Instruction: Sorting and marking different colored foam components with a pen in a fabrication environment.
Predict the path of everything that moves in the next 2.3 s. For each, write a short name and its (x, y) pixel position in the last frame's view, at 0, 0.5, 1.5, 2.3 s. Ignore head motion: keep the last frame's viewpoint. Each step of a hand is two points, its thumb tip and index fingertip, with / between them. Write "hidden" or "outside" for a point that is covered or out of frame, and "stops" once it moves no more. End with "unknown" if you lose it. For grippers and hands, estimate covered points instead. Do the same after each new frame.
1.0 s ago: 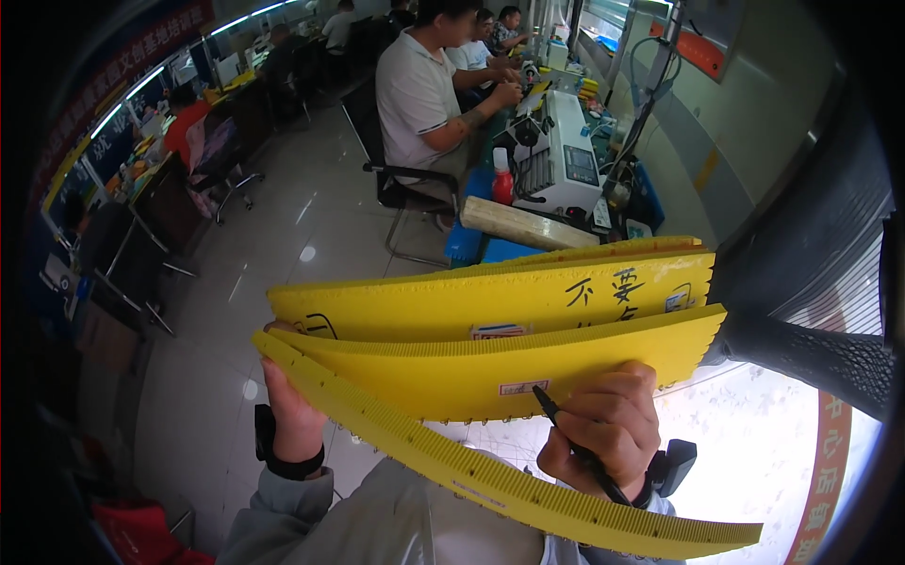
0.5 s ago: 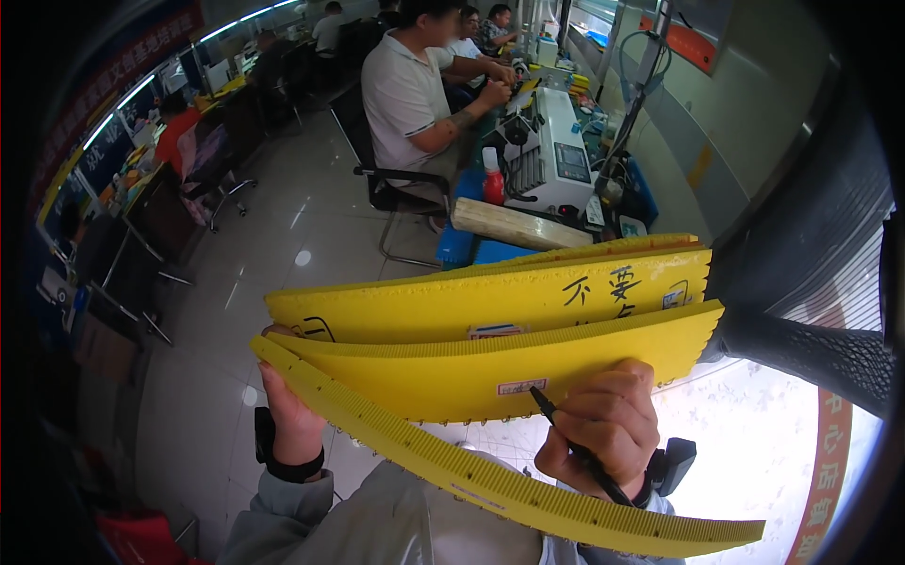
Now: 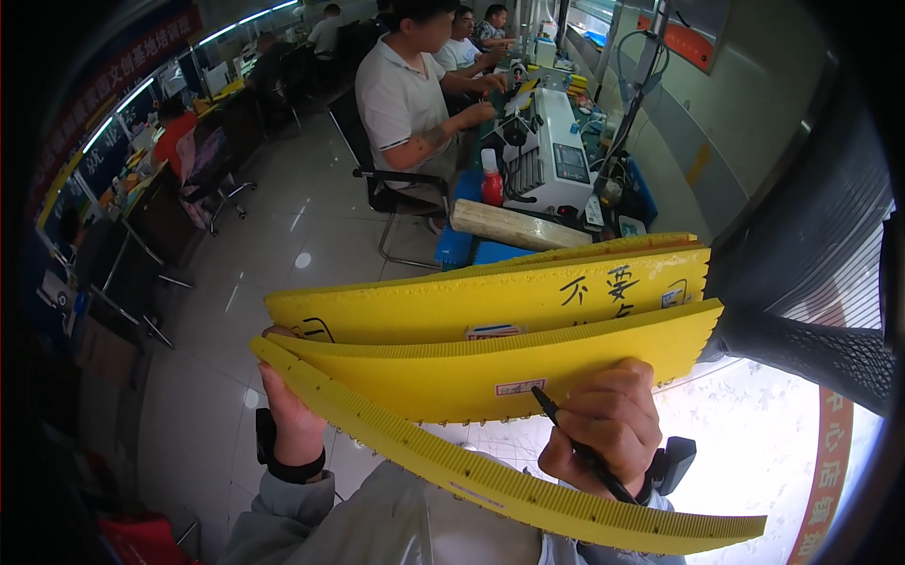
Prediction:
stack of yellow foam strips: (495, 367) (490, 366) (439, 328) (253, 237)
black pen: (581, 446) (580, 444) (713, 381) (680, 372)
left hand: (259, 368)/(299, 334) (256, 368)/(295, 336) (239, 349)/(259, 316) (192, 370)/(172, 353)
right hand: (562, 424)/(565, 424) (560, 419)/(563, 419) (722, 360)/(711, 338) (708, 362)/(678, 368)

